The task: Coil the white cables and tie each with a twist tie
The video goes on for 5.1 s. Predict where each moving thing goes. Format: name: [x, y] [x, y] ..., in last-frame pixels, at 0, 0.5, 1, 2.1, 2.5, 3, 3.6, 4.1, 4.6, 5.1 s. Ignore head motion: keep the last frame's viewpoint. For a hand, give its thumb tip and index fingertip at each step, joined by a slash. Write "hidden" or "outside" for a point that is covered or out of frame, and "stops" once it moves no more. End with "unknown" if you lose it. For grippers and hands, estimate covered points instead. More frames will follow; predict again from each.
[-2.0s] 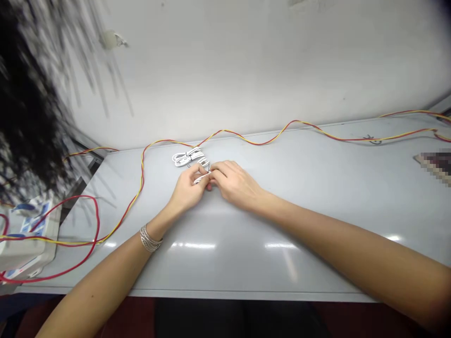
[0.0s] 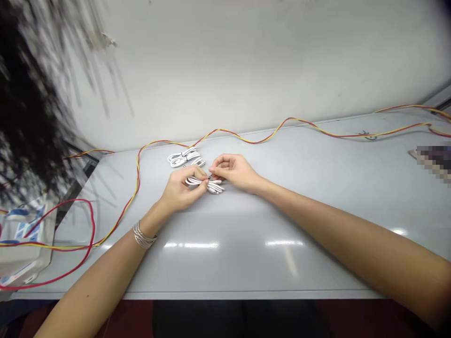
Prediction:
coiled white cable: [206, 184] [203, 180] [202, 178] [203, 177] [203, 174] [203, 176] [202, 178] [205, 166] [205, 177] [204, 171]
black twist tie: [209, 177] hidden hidden [210, 174] [207, 172] [206, 174] [206, 176] [209, 167] stops
left hand: [209, 182]/[205, 185] [206, 179]/[204, 181] [205, 178]/[206, 175] [208, 178]/[210, 172] [209, 173]/[201, 155] [207, 170]/[200, 156] [207, 167]/[206, 161] [208, 169]/[208, 174] [211, 178]/[212, 165] [206, 168]/[206, 182]

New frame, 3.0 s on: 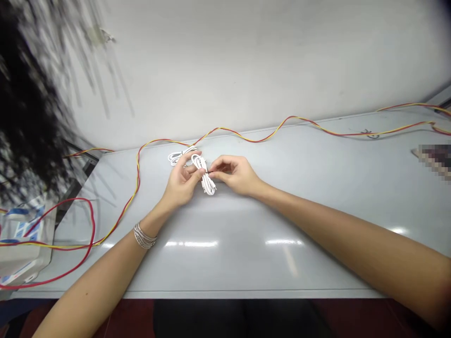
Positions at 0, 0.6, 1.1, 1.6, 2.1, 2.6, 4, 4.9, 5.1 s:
coiled white cable: [204, 175] [204, 177] [207, 165] [206, 176] [206, 170] [210, 173] [203, 166] stops
black twist tie: [207, 173] [208, 174] [211, 166] [211, 170] [209, 167] hidden [206, 168] [212, 165] [211, 166]
left hand: [208, 169]/[202, 154] [209, 166]/[208, 160] [210, 168]/[209, 173] [212, 177]/[213, 163] [207, 166]/[207, 181] [208, 164]/[211, 176] [208, 168]/[197, 152] [213, 175]/[211, 158] [210, 168]/[209, 176]
right hand: [208, 176]/[211, 173] [208, 179]/[210, 175] [212, 169]/[214, 168] [215, 168]/[212, 171] [214, 167]/[213, 171] [217, 170]/[207, 168] [213, 171]/[209, 171] [218, 166]/[213, 167] [218, 166]/[213, 167]

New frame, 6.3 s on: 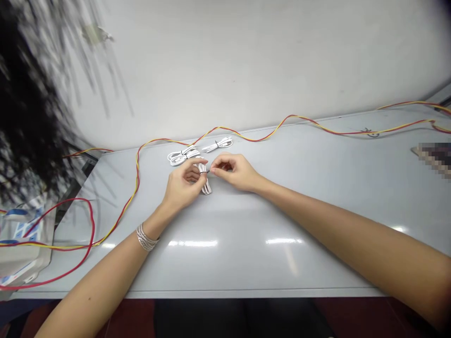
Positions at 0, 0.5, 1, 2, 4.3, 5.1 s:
coiled white cable: [204, 178] [200, 171] [205, 169] [203, 166] [202, 170] [204, 170]
black twist tie: [207, 172] [228, 149] [236, 147] stops
right hand: [211, 170]/[212, 172] [223, 150]/[226, 152] [215, 167]/[211, 155] [216, 175]/[204, 161] unknown

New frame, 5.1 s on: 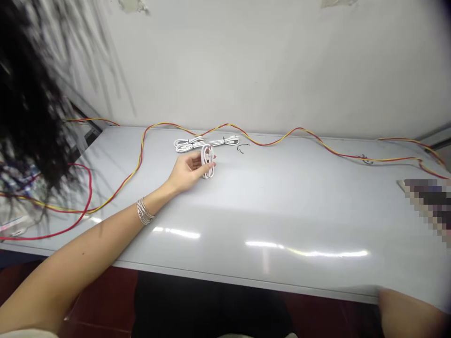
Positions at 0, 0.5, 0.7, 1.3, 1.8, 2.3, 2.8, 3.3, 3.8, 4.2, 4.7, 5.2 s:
coiled white cable: [208, 161] [210, 162] [208, 162] [208, 156] [214, 153] [219, 154] [217, 155] stops
left hand: [218, 166]/[215, 159] [217, 167]/[216, 160] [215, 165]/[215, 157] [216, 165]/[213, 157] [223, 156]/[222, 151] [223, 161]/[223, 153] [222, 160]/[221, 152] [219, 161]/[219, 152] stops

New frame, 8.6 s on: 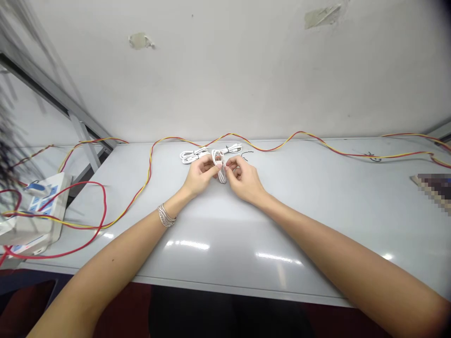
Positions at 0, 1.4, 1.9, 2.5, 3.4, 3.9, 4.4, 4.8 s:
black twist tie: [245, 154] [245, 154] [245, 154] [245, 154] [245, 154] [245, 156] [230, 156] [222, 163]
left hand: [226, 165]/[222, 165] [226, 167]/[224, 163] [226, 166]/[223, 159] [227, 167]/[226, 160] [227, 169]/[227, 161] [224, 161]/[216, 173] [223, 163]/[226, 159] [225, 165]/[229, 154]
right hand: [226, 169]/[227, 168] [224, 175]/[224, 170] [223, 173]/[225, 170] [225, 171]/[228, 167] [225, 173]/[219, 172] [244, 164]/[244, 162] [238, 159]/[235, 163] [229, 163]/[227, 166]

